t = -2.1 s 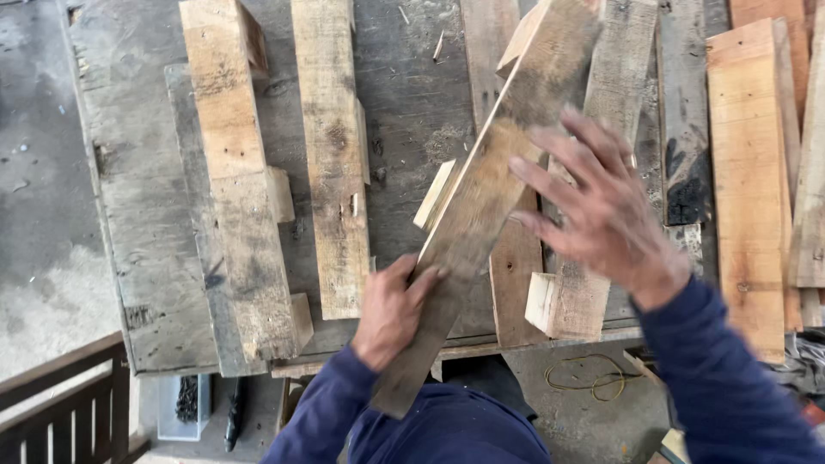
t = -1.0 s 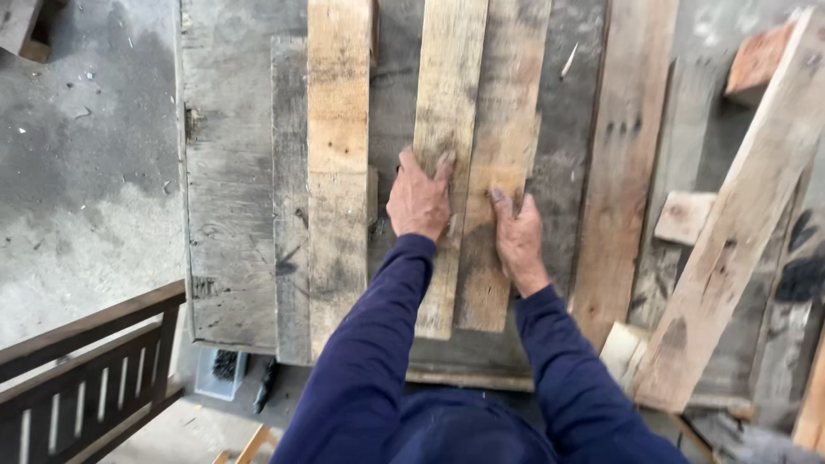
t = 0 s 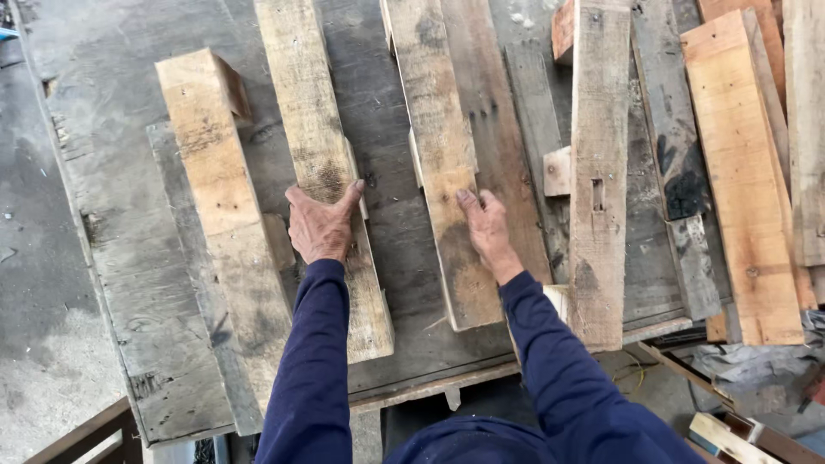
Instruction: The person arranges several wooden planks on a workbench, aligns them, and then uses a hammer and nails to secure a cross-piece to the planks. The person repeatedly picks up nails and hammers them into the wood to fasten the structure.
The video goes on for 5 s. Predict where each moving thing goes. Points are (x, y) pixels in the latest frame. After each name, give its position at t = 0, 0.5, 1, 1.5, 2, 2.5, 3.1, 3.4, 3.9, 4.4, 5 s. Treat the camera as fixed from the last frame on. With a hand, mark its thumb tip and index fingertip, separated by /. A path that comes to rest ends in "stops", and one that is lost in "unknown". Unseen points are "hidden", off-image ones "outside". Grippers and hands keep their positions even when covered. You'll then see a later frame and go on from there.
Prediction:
two-tone orange and grey plank with blocks: (229, 229) (229, 229) (229, 229) (229, 229) (229, 229) (229, 229) (229, 229) (229, 229) (224, 229) (248, 216) (262, 255)
yellowish plank with blocks: (318, 161) (332, 166) (314, 186) (304, 191) (314, 200) (331, 189) (325, 178) (328, 182) (317, 188) stops
dark-stained tan plank with blocks: (445, 152) (441, 159) (441, 159) (441, 159) (441, 159) (441, 159) (439, 151) (438, 149) (529, 162) (491, 184) (491, 184)
pinkish slotted plank with blocks: (599, 174) (609, 181) (484, 210) (357, 179) (367, 184) (376, 183) (369, 176) stops
left hand: (362, 180)/(302, 189) (355, 178)/(308, 188) (313, 225)/(292, 224) (312, 229)/(280, 231) (340, 233)/(284, 228) (354, 233)/(305, 224) (354, 232)/(306, 222) (353, 228)/(300, 217) (227, 292)/(215, 302) (268, 278)/(244, 268) (431, 284)/(413, 249)
right hand: (459, 188)/(455, 195) (608, 208)/(623, 205) (509, 257)/(497, 246) (363, 207)/(391, 198) (370, 215)/(403, 198) (373, 225)/(420, 186) (455, 208)/(474, 204) (466, 201)/(473, 198) (550, 223)/(569, 206) (372, 248)/(402, 208) (426, 253)/(447, 215)

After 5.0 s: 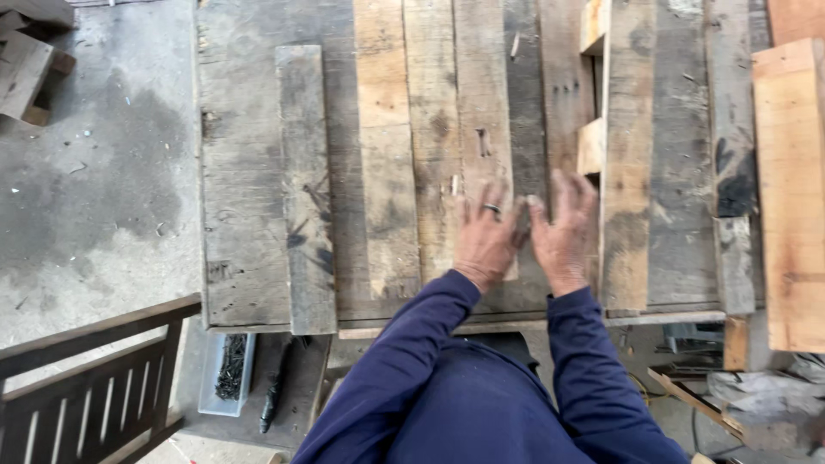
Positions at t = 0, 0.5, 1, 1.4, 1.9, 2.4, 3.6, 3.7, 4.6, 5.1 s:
two-tone orange and grey plank with blocks: (385, 126) (385, 126) (385, 126) (385, 126) (385, 126) (385, 126) (385, 126) (385, 126) (385, 99) (371, 89)
dark-stained tan plank with blocks: (628, 142) (654, 144) (471, 176) (316, 279) (173, 274) (190, 207) (193, 162) stops
pinkish slotted plank with blocks: (485, 122) (485, 122) (485, 122) (485, 122) (485, 122) (485, 122) (485, 122) (485, 122) (485, 122) (479, 89)
left hand: (529, 229)/(521, 194) (619, 271)/(602, 234) (519, 309)/(493, 298) (338, 410)/(318, 386) (125, 442)/(136, 402) (100, 322)/(126, 311) (239, 350)/(240, 338) (250, 364)/(249, 352) (430, 209)/(401, 178) (420, 199)/(393, 169)
right hand: (533, 200)/(562, 172) (653, 196)/(646, 197) (530, 292)/(529, 286) (366, 353)/(363, 345) (164, 330)/(178, 322) (142, 229)/(152, 234) (158, 344)/(165, 333) (182, 375)/(186, 365) (513, 267)/(516, 250) (480, 171)/(502, 159)

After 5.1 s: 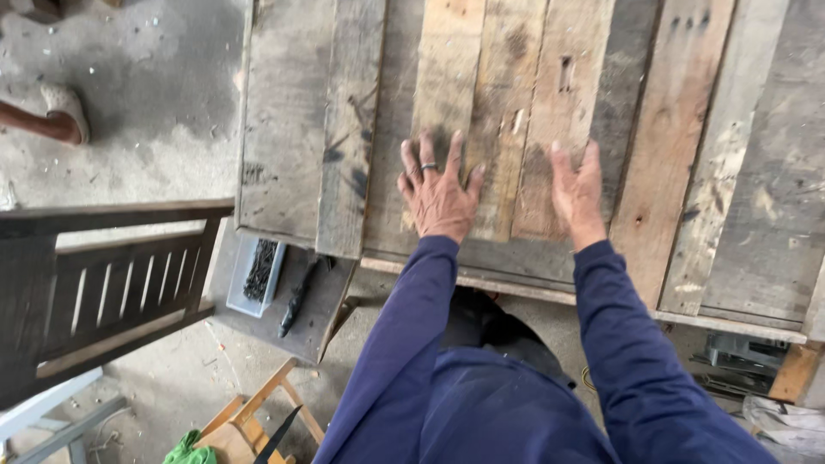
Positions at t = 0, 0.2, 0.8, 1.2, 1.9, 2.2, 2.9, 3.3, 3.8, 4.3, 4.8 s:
two-tone orange and grey plank with blocks: (449, 49) (448, 56) (464, 54) (461, 67) (444, 112) (445, 118) (391, 108) (446, 40) (451, 48) (440, 72) (427, 77)
pinkish slotted plank with blocks: (570, 62) (569, 65) (586, 83) (586, 100) (568, 104) (571, 103) (580, 88) (573, 69) (592, 109) (615, 135) (612, 116)
left hand: (483, 177)/(459, 141) (481, 173)/(456, 138) (464, 122)/(424, 111) (461, 116)/(428, 102) (409, 208)/(399, 209) (440, 199)/(397, 187) (386, 170)/(374, 161) (459, 176)/(393, 147) (438, 80)/(416, 76) (423, 114)/(407, 108) (417, 126)/(399, 106)
right hand: (553, 156)/(581, 146) (552, 145)/(583, 138) (573, 163)/(578, 169) (572, 161)/(586, 162) (559, 155)/(590, 153) (558, 153)/(588, 150) (567, 159)/(571, 151) (554, 157)/(562, 162) (576, 180)/(572, 198) (594, 205)/(596, 201) (594, 186)/(591, 198)

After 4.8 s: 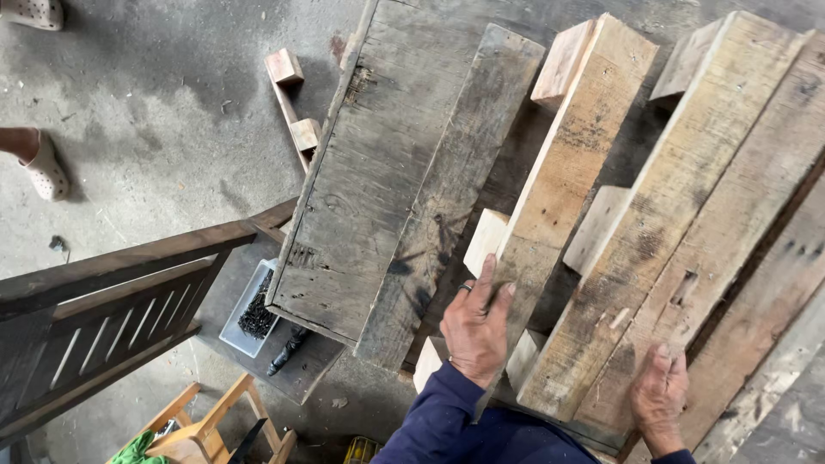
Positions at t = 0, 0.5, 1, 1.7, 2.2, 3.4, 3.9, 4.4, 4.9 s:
two-tone orange and grey plank with blocks: (535, 242) (512, 238) (503, 238) (504, 230) (499, 216) (437, 263) (465, 254) (402, 271) (448, 145)
pinkish slotted plank with blocks: (699, 268) (692, 259) (690, 255) (675, 234) (680, 234) (687, 216) (682, 232) stops
left hand: (509, 292)/(490, 258) (475, 278)/(466, 251) (471, 271)/(455, 247) (518, 262)/(476, 222) (509, 250)/(486, 196) (424, 331)/(412, 286) (396, 344)/(401, 299) (305, 342)/(336, 356) (457, 234)/(407, 194)
right hand: (664, 350)/(654, 353) (655, 346)/(648, 341) (651, 336)/(639, 336) (650, 317)/(637, 307) (658, 330)/(642, 313) (649, 311)/(641, 296) (636, 323)/(708, 303) (487, 240)/(489, 212) (483, 194)/(478, 194)

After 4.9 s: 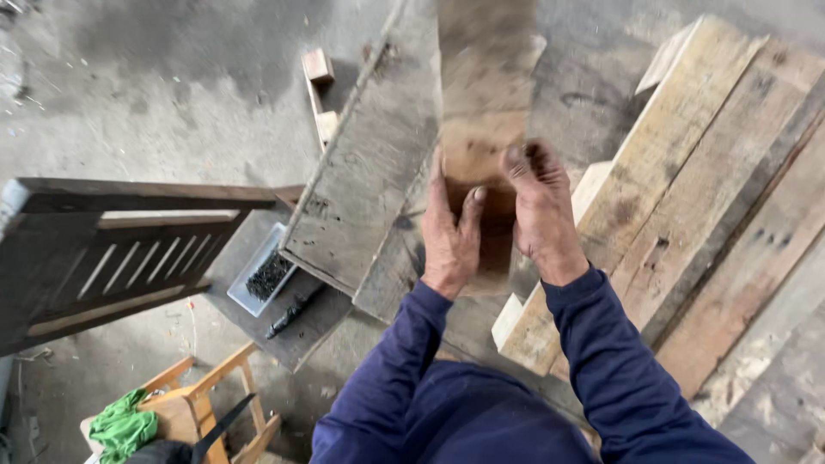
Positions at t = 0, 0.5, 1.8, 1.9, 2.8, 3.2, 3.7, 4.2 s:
two-tone orange and grey plank with blocks: (485, 110) (515, 191) (481, 220) (490, 219) (484, 216) (471, 319) (475, 289) (515, 223)
left hand: (481, 194)/(439, 154) (481, 241)/(461, 209) (412, 342)/(402, 326) (413, 344)/(403, 328) (415, 342)/(350, 330) (529, 254)/(564, 228) (441, 315)/(418, 270) (472, 265)/(456, 247)
right hand: (510, 157)/(504, 161) (513, 216)/(505, 207) (476, 259)/(467, 239) (479, 260)/(471, 241) (476, 250)/(470, 232) (501, 300)/(492, 255) (500, 261)/(518, 262) (566, 142)/(626, 120)

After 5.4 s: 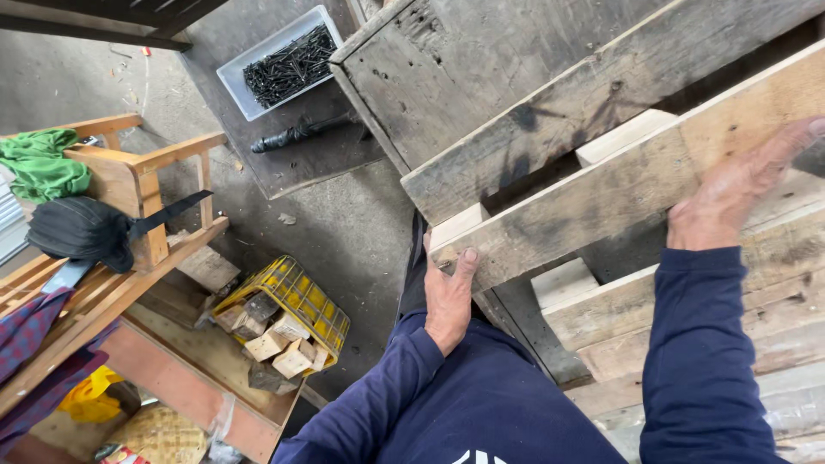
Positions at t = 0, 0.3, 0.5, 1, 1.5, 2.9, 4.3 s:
two-tone orange and grey plank with blocks: (657, 174) (653, 194) (666, 166) (736, 154) stops
yellowish plank with blocks: (767, 264) (767, 264) (767, 264) (760, 215) (755, 257) outside outside
pinkish slotted plank with blocks: (780, 309) (780, 309) (780, 309) (762, 266) (793, 340) (744, 405) (782, 407)
left hand: (469, 256)/(439, 231) (473, 274)/(457, 250) (551, 358)/(525, 327) (778, 288)/(760, 224) (752, 335)/(742, 297) (789, 463)/outside outside/(807, 441)
right hand: (803, 149)/(820, 126) (813, 160)/(793, 142) (817, 130)/(765, 126) (777, 340)/(770, 322) outside/(823, 424) outside outside

